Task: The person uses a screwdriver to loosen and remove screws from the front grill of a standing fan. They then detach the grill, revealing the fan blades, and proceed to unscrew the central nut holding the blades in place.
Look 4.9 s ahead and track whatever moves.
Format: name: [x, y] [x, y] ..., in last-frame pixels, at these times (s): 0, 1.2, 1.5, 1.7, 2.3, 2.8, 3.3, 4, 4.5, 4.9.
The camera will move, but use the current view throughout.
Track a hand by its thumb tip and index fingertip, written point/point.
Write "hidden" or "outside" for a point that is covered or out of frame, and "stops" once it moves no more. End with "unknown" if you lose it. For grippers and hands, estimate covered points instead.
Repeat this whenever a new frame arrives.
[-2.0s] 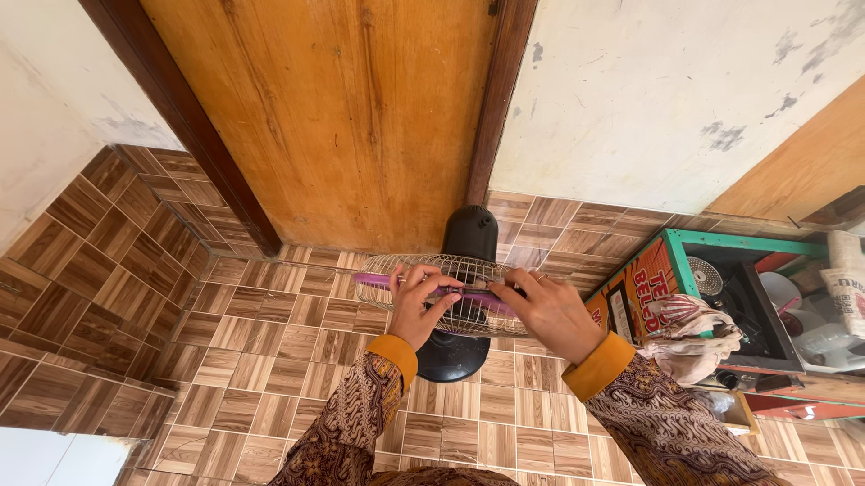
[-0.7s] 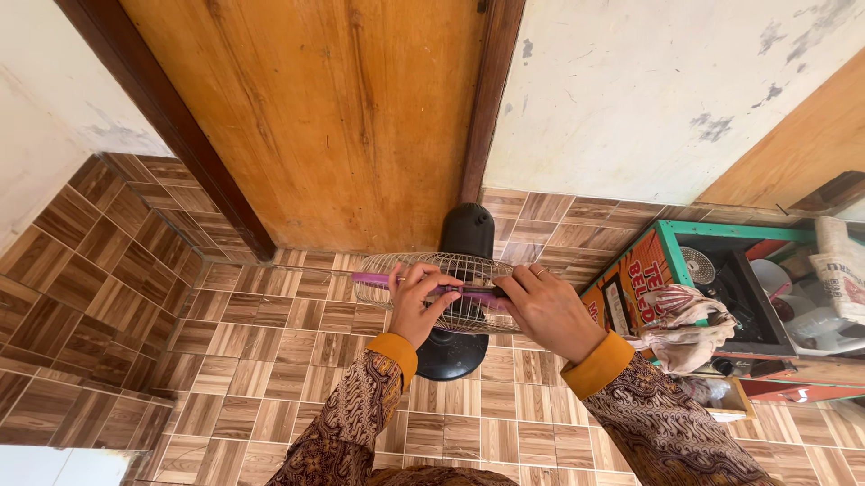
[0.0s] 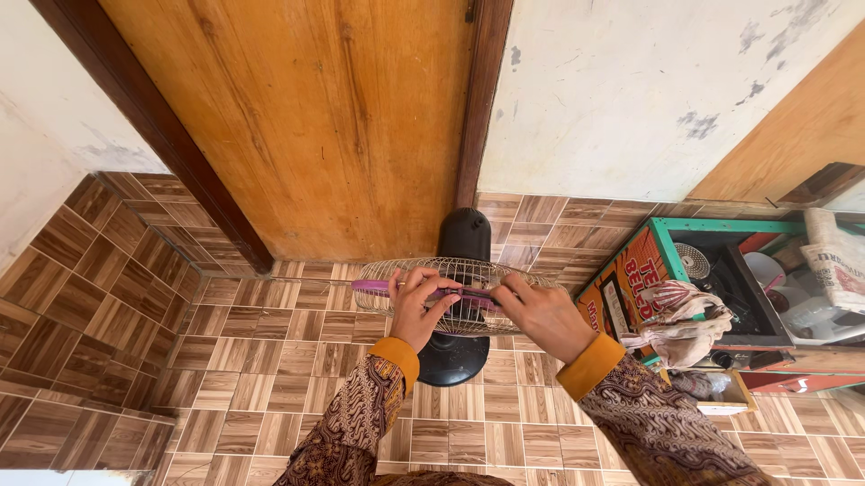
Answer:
black-handled screwdriver: [487, 293] [497, 298] [497, 293] [497, 295] [496, 294] [498, 295] [493, 296] [502, 301] stops
right hand: [509, 304]/[501, 289] [501, 310]/[500, 278] [501, 302]/[507, 282] [505, 309]/[511, 290] [498, 311]/[501, 275] [499, 317]/[502, 273] [500, 311]/[502, 286] [511, 324]/[508, 289] [514, 316]/[504, 285] [521, 305]/[506, 292]

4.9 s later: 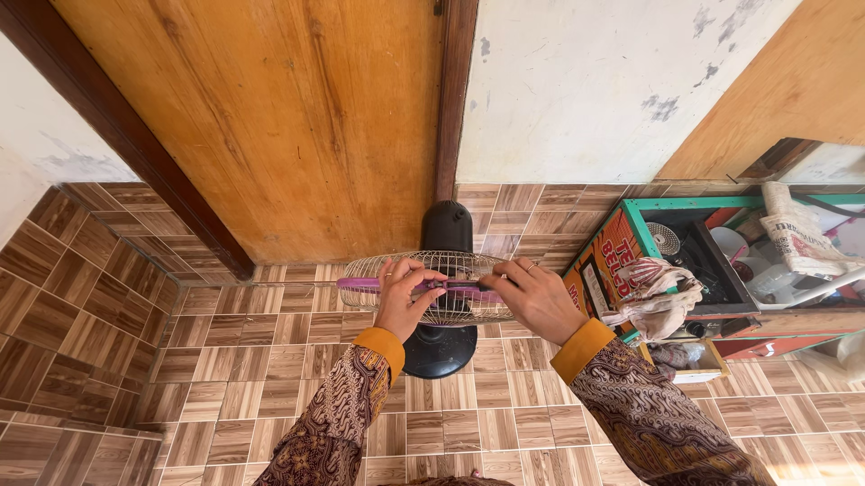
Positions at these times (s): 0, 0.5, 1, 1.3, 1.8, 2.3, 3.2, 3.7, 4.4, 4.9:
black-handled screwdriver: [480, 285] [479, 285] [479, 285] [480, 291] [490, 279] [487, 282] [486, 283] [482, 280] [499, 286] [503, 319]
left hand: [445, 292]/[443, 280] [444, 293]/[442, 283] [445, 294]/[444, 284] [446, 294]/[445, 283] [448, 293]/[448, 284] [447, 291]/[445, 282] [445, 292]/[444, 282] [446, 293]/[444, 283] [449, 293]/[447, 278] [407, 292]/[405, 281]
right hand: [501, 287]/[485, 275] [493, 294]/[480, 272] [487, 294]/[482, 273] [478, 304]/[481, 281] [503, 287]/[491, 277] [506, 290]/[490, 268] [506, 293]/[492, 282] [496, 287]/[490, 270] [492, 305]/[499, 279] [507, 322]/[504, 299]

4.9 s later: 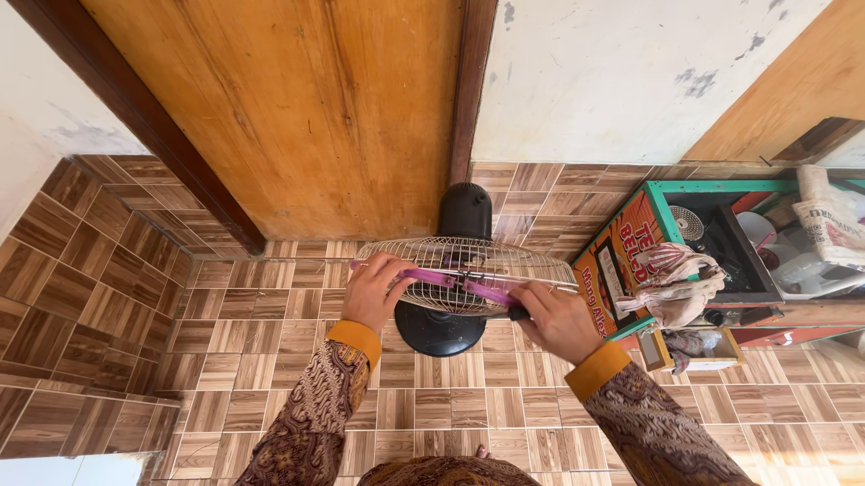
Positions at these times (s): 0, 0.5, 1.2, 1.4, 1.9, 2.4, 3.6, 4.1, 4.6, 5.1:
black-handled screwdriver: [514, 313] [505, 304] [509, 330] [535, 344] [551, 353] [543, 341] [500, 315] [470, 276] [474, 268] [488, 262]
purple plastic fan rim ring: [451, 282] [447, 293] [452, 320] [483, 331] [506, 338] [512, 357] [490, 395] stops
black standing fan with wire grill: [459, 265] [459, 265] [459, 265] [459, 265] [459, 265] [459, 265] [408, 266] [440, 263] [447, 269] [450, 271]
left hand: [414, 280]/[412, 269] [402, 300]/[394, 287] [419, 330]/[422, 319] [446, 340]/[449, 328] [464, 348]/[471, 325] [421, 340]/[411, 363] [382, 334]/[353, 311] [410, 272]/[411, 249] [441, 267]/[439, 263] [440, 275]/[438, 276]
right hand: [518, 316]/[515, 292] [504, 307]/[505, 291] [509, 335]/[514, 323] [538, 351]/[537, 336] [555, 356]/[557, 345] [543, 342]/[549, 338] [478, 313]/[484, 297] [453, 275]/[454, 255] [455, 274]/[463, 268] [470, 267]/[466, 266]

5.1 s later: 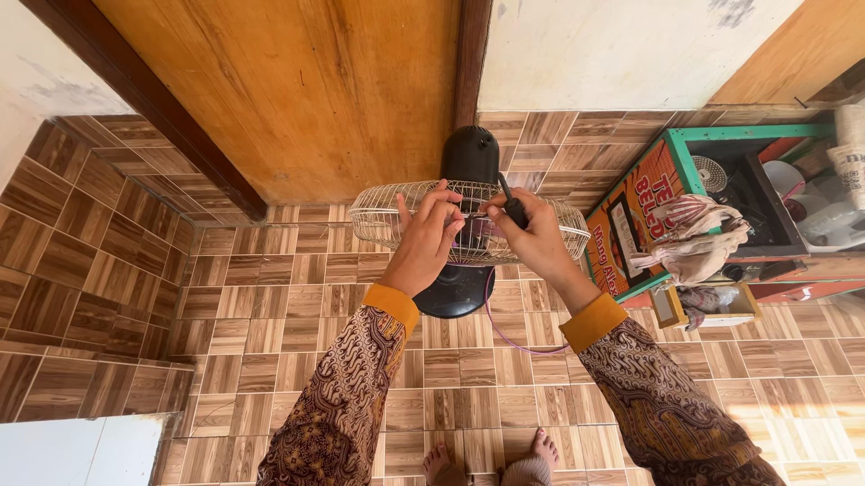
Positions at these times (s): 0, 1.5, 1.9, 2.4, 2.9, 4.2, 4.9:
black-handled screwdriver: [512, 205] [484, 221] [504, 220] [501, 219] [512, 170] [502, 223] [487, 222]
right hand: [492, 211]/[488, 210] [466, 227]/[473, 218] [509, 228]/[500, 215] [500, 234]/[493, 216] [501, 173]/[503, 162] [476, 224]/[494, 225] [494, 227]/[507, 222]

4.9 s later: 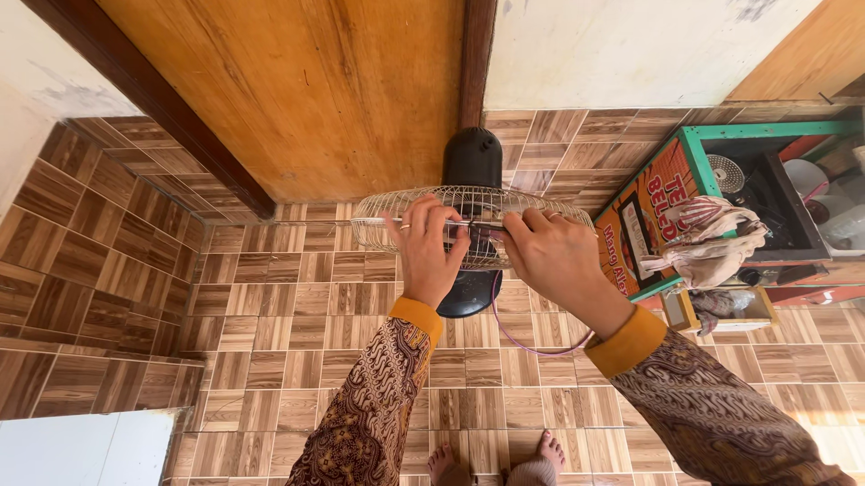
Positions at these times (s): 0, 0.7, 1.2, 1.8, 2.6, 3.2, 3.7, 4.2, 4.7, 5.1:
black-handled screwdriver: [497, 229] [497, 235] [521, 221] [485, 245] [515, 237] [528, 208] [494, 208] [495, 205] [517, 176] [510, 200]
black standing fan with wire grill: [472, 224] [472, 226] [476, 226] [471, 228] [474, 220] [478, 211] [476, 208] [473, 207] [476, 211] [480, 205]
left hand: [463, 230]/[455, 219] [464, 231]/[455, 224] [468, 231]/[460, 222] [472, 231]/[463, 223] [472, 236]/[464, 229] [468, 216]/[462, 215] [458, 214]/[456, 212] [460, 212]/[456, 211] [477, 224]/[472, 224] [475, 217]/[469, 215]
right hand: [504, 234]/[518, 230] [496, 241]/[508, 234] [494, 235]/[503, 216] [486, 245]/[487, 234] [495, 226]/[506, 218] [499, 214]/[511, 199] [505, 217]/[495, 201] [505, 213]/[482, 194] [505, 163]/[499, 165] [509, 205]/[507, 195]

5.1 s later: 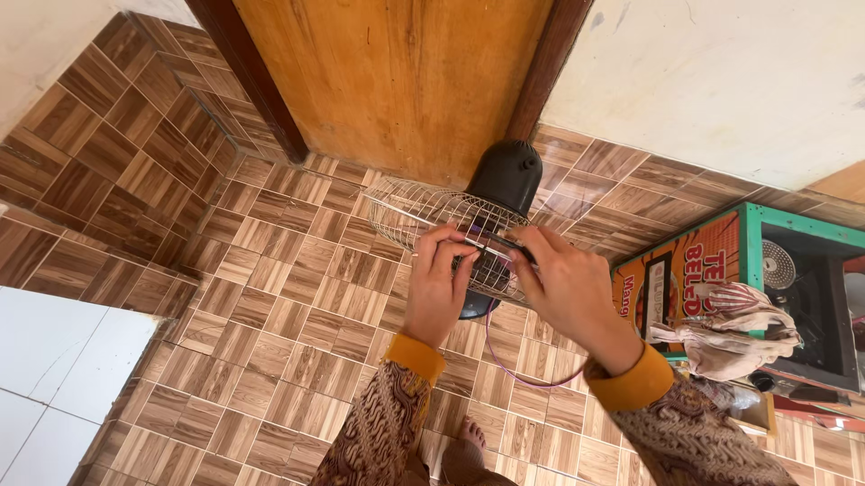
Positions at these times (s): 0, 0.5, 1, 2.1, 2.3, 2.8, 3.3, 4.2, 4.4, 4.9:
black-handled screwdriver: [518, 250] [521, 256] [501, 247] [525, 258] [525, 260] [503, 261] [506, 256] [484, 203] [513, 249] [514, 256]
black standing fan with wire grill: [484, 243] [488, 243] [486, 243] [484, 251] [483, 252] [481, 246] [484, 247] [494, 257] [490, 252] [490, 250]
left hand: [474, 254]/[469, 250] [473, 253]/[472, 253] [478, 253]/[475, 252] [491, 268]/[462, 262] [473, 262]/[461, 266] [461, 256]/[456, 257] [469, 258]/[463, 254] [488, 278]/[481, 277] [470, 270]/[468, 268] [479, 269]/[473, 267]
right hand: [514, 255]/[516, 242] [514, 267]/[521, 266] [504, 259]/[514, 257] [502, 277]/[514, 254] [496, 275]/[515, 257] [514, 271]/[512, 251] [508, 268]/[497, 250] [501, 217]/[496, 205] [514, 257]/[520, 254] [513, 266]/[511, 260]

